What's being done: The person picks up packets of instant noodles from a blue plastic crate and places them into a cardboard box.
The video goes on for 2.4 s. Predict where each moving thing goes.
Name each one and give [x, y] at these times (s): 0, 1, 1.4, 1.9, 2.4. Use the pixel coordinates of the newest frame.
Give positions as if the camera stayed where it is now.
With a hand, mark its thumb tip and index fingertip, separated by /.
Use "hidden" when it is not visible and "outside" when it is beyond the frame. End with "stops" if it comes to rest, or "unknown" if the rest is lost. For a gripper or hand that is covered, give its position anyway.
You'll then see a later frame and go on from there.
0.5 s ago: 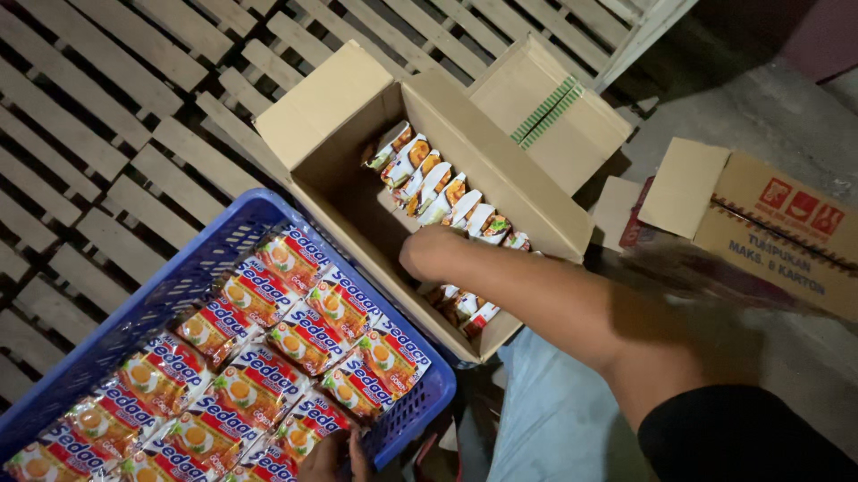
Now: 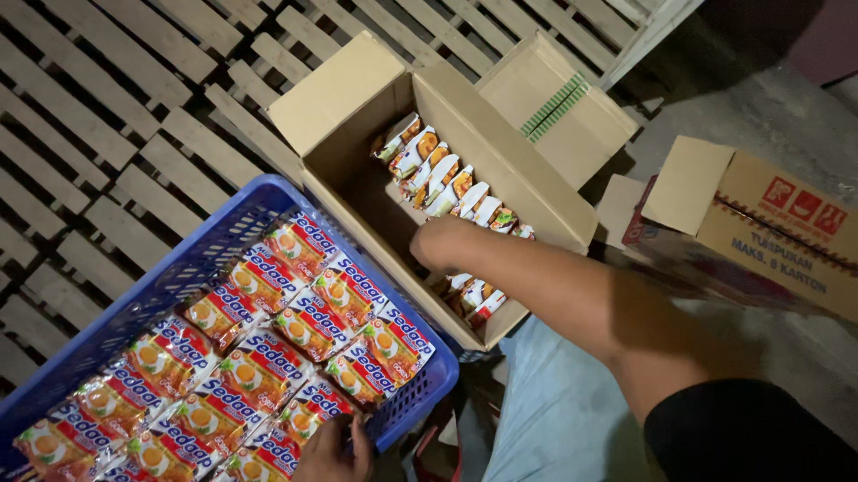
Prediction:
open cardboard box: [440, 198] [445, 186] [449, 186] [453, 180] [464, 184]
left hand: [360, 420]/[354, 421] [355, 416]/[352, 421] [355, 443]/[350, 450] [313, 448]/[322, 442] [185, 415]/[190, 401]
right hand: [428, 293]/[443, 266] [529, 212]/[544, 176] [528, 218]/[547, 173] [526, 225]/[547, 175] [536, 222]/[548, 179]

